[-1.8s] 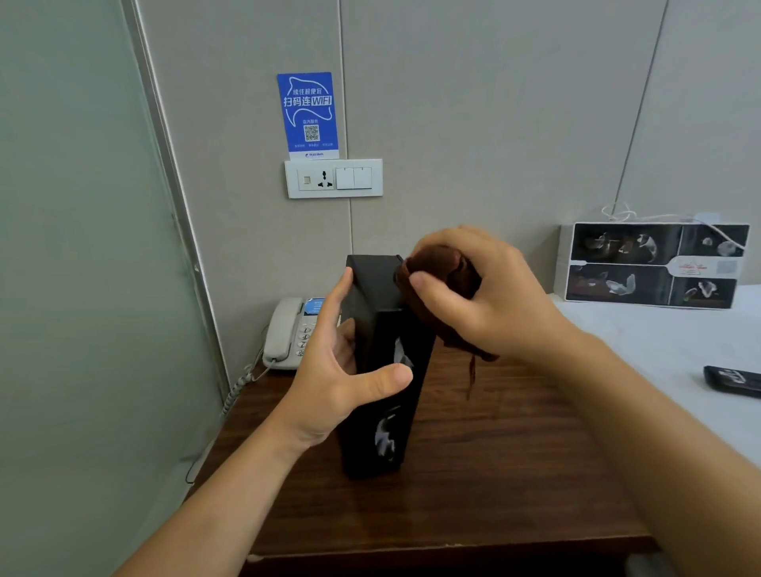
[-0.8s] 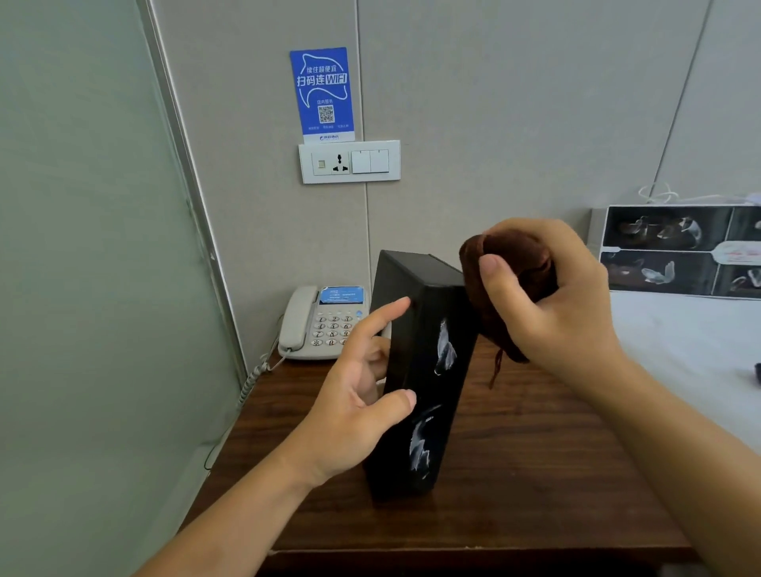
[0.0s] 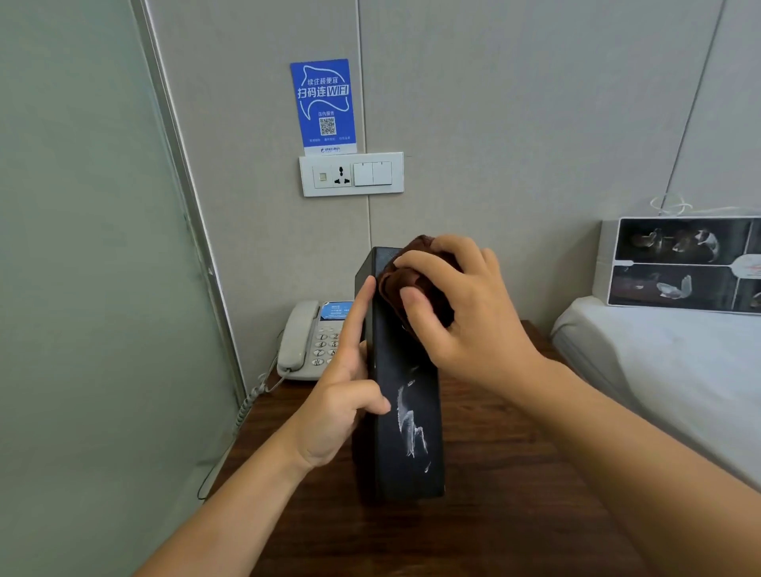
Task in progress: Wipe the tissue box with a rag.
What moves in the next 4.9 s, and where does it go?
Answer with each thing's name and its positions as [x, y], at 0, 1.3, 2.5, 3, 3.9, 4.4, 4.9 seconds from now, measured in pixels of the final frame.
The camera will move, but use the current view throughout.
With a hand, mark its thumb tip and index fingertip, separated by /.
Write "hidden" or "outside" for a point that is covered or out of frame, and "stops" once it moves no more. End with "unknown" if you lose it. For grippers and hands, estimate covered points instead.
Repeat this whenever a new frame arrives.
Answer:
black tissue box: [402, 378] [401, 376] [379, 358] [376, 358] [380, 361] [379, 357] [401, 369]
brown rag: [416, 283] [418, 298] [460, 448] [438, 408] [447, 405] [451, 409] [474, 426]
left hand: [384, 405]/[382, 283] [390, 426]/[385, 284] [397, 405]/[362, 279] [394, 407]/[361, 282] [394, 406]/[362, 283] [389, 406]/[356, 286] [415, 424]/[394, 291]
right hand: [408, 289]/[400, 260] [417, 283]/[396, 249] [434, 443]/[423, 422] [410, 402]/[408, 394] [425, 402]/[415, 376] [426, 411]/[417, 385] [449, 418]/[440, 391]

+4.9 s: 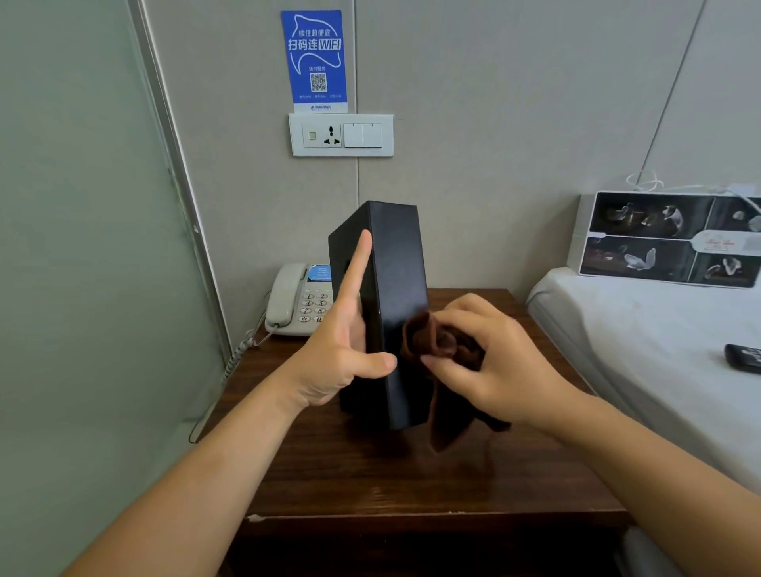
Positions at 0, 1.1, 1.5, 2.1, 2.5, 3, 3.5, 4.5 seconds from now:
black tissue box: [385, 314] [363, 319] [374, 325] [409, 331] [405, 331] [397, 327] stops
brown rag: [449, 364] [481, 370] [476, 373] [460, 279] [438, 287] [432, 350] [414, 380] [422, 393]
left hand: [397, 364]/[381, 242] [362, 351]/[354, 246] [349, 375]/[374, 280] [396, 380]/[377, 283] [390, 387]/[384, 280] [378, 388]/[372, 281] [376, 394]/[380, 283] [389, 400]/[386, 275]
right hand: [428, 357]/[420, 334] [460, 358]/[455, 335] [454, 360]/[447, 339] [450, 274]/[458, 242] [426, 275]/[424, 259] [419, 340]/[420, 308] [396, 382]/[395, 356] [399, 388]/[388, 366]

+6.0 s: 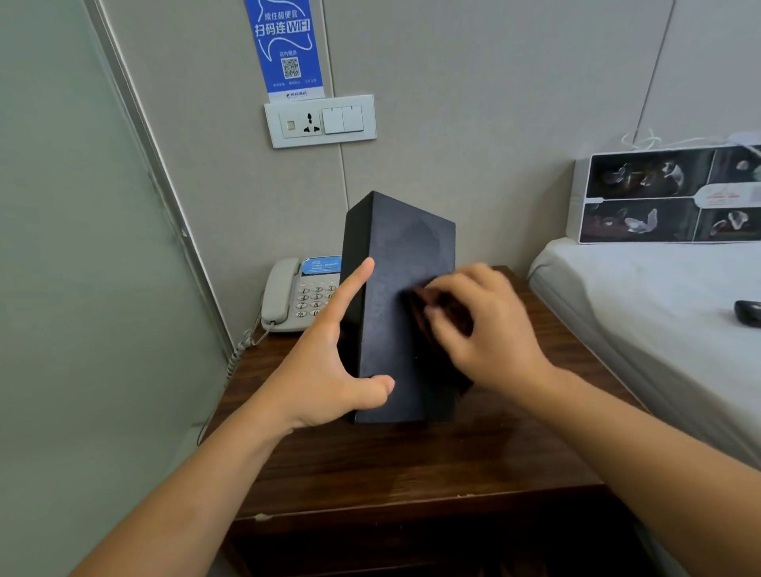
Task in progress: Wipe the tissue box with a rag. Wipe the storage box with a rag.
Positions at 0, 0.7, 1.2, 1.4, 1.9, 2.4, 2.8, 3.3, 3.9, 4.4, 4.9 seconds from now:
black tissue box: [397, 312] [389, 312] [355, 272] [348, 290] [349, 361] [329, 365] [314, 357] [270, 362] stops
brown rag: [442, 331] [446, 362] [462, 344] [449, 361] [465, 437] [448, 448] [469, 394] [668, 311] outside outside outside
white storage box with dark doors: [673, 196] [673, 196] [673, 196] [673, 196] [673, 196] [673, 196] [673, 196] [673, 196] [673, 196] [741, 121] [726, 111]
white charger with cable: [744, 138] [744, 138] [744, 138] [744, 138] [744, 138] [744, 138] [744, 138] [744, 138] [744, 138] [747, 133] [747, 119]
left hand: [389, 381]/[375, 259] [386, 377]/[352, 260] [347, 357]/[290, 233] [310, 373]/[306, 263] [322, 407]/[337, 322] [300, 421]/[314, 346] [324, 382]/[325, 320] [547, 235]/[556, 192] [625, 204]/[622, 140] [594, 233]/[599, 146] [582, 226]/[594, 133]
right hand: [430, 311]/[428, 294] [422, 335]/[415, 318] [448, 306]/[442, 289] [428, 331]/[418, 304] [402, 384]/[402, 293] [384, 403]/[382, 329] [413, 356]/[425, 323] [609, 268]/[622, 235] outside [757, 194]/outside [745, 179]/outside

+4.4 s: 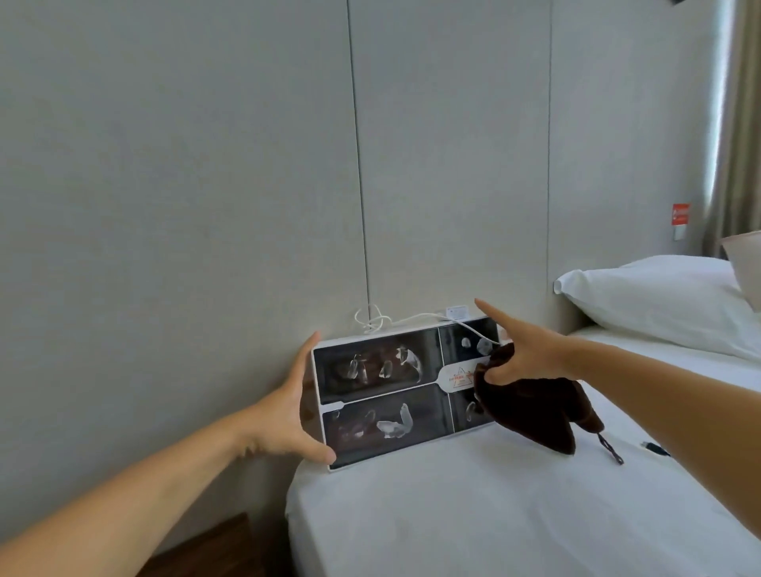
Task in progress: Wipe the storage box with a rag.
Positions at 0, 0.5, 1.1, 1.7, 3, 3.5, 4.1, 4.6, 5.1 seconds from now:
brown rag: [533, 402] [520, 399] outside outside outside outside outside hidden outside
white storage box with dark doors: [410, 390] [343, 413] hidden hidden hidden hidden hidden hidden hidden
white charger with cable: [457, 313] [451, 302] [107, 435] [35, 553] outside stops
left hand: [337, 462]/[320, 334] [318, 455]/[299, 326] unknown
right hand: [487, 378]/[474, 297] [472, 363]/[469, 298] [195, 558]/[196, 412] outside/[158, 512] unknown

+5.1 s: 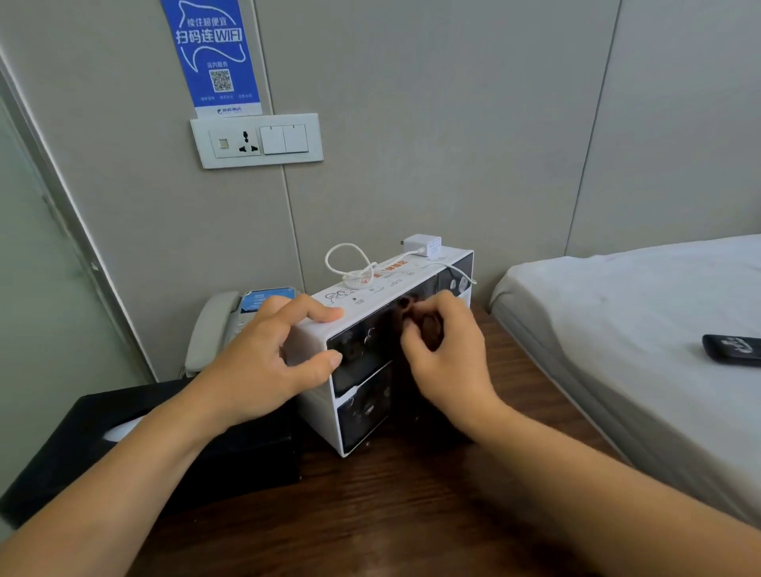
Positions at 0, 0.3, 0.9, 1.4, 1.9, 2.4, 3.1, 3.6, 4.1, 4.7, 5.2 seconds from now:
brown rag: [422, 351] [377, 385] [409, 347] [411, 391] [367, 416] [396, 407] [401, 414] [446, 384] [415, 390] [435, 383] [424, 396]
left hand: [338, 360]/[343, 318] [338, 360]/[343, 318] [341, 359]/[345, 320] [340, 360]/[346, 325] [341, 360]/[345, 323] [341, 358]/[344, 322] [340, 360]/[342, 320] [344, 360]/[341, 320] [361, 398]/[373, 309] stops
right hand: [407, 322]/[413, 316] [359, 389]/[367, 373] [402, 313]/[413, 317] [398, 368]/[409, 366] [352, 415]/[367, 412] [386, 391]/[406, 390] [383, 403]/[404, 403] [435, 350]/[446, 356] [402, 384]/[416, 383] [424, 358]/[430, 356] [419, 375]/[428, 374]

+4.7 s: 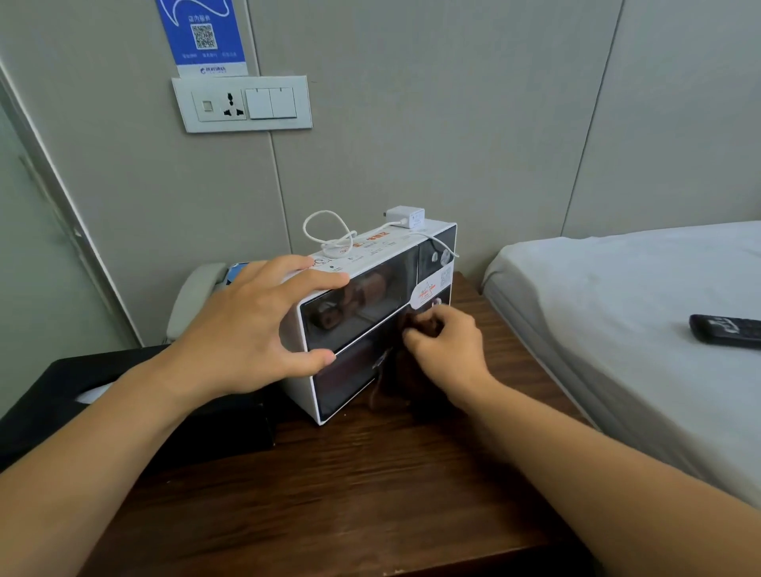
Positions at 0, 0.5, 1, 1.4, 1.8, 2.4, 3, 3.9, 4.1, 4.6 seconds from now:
brown rag: [416, 357] [405, 369] [406, 366] [403, 371] [423, 313] [420, 329] [466, 369] [494, 300] [471, 295] [461, 303]
left hand: [333, 361]/[344, 275] [332, 360]/[345, 273] [333, 359]/[344, 274] [334, 360]/[344, 272] [334, 359]/[351, 275] [333, 358]/[345, 269] [308, 351]/[340, 268] [426, 308]/[437, 232] [428, 302]/[443, 226] [393, 306]/[459, 242]
right hand: [407, 331]/[413, 330] [400, 348]/[409, 347] [402, 348]/[410, 346] [400, 353]/[408, 353] [414, 282]/[413, 274] [412, 305]/[410, 300] [451, 328]/[453, 329] [497, 266]/[500, 260] [464, 283]/[473, 256] [459, 297]/[471, 255]

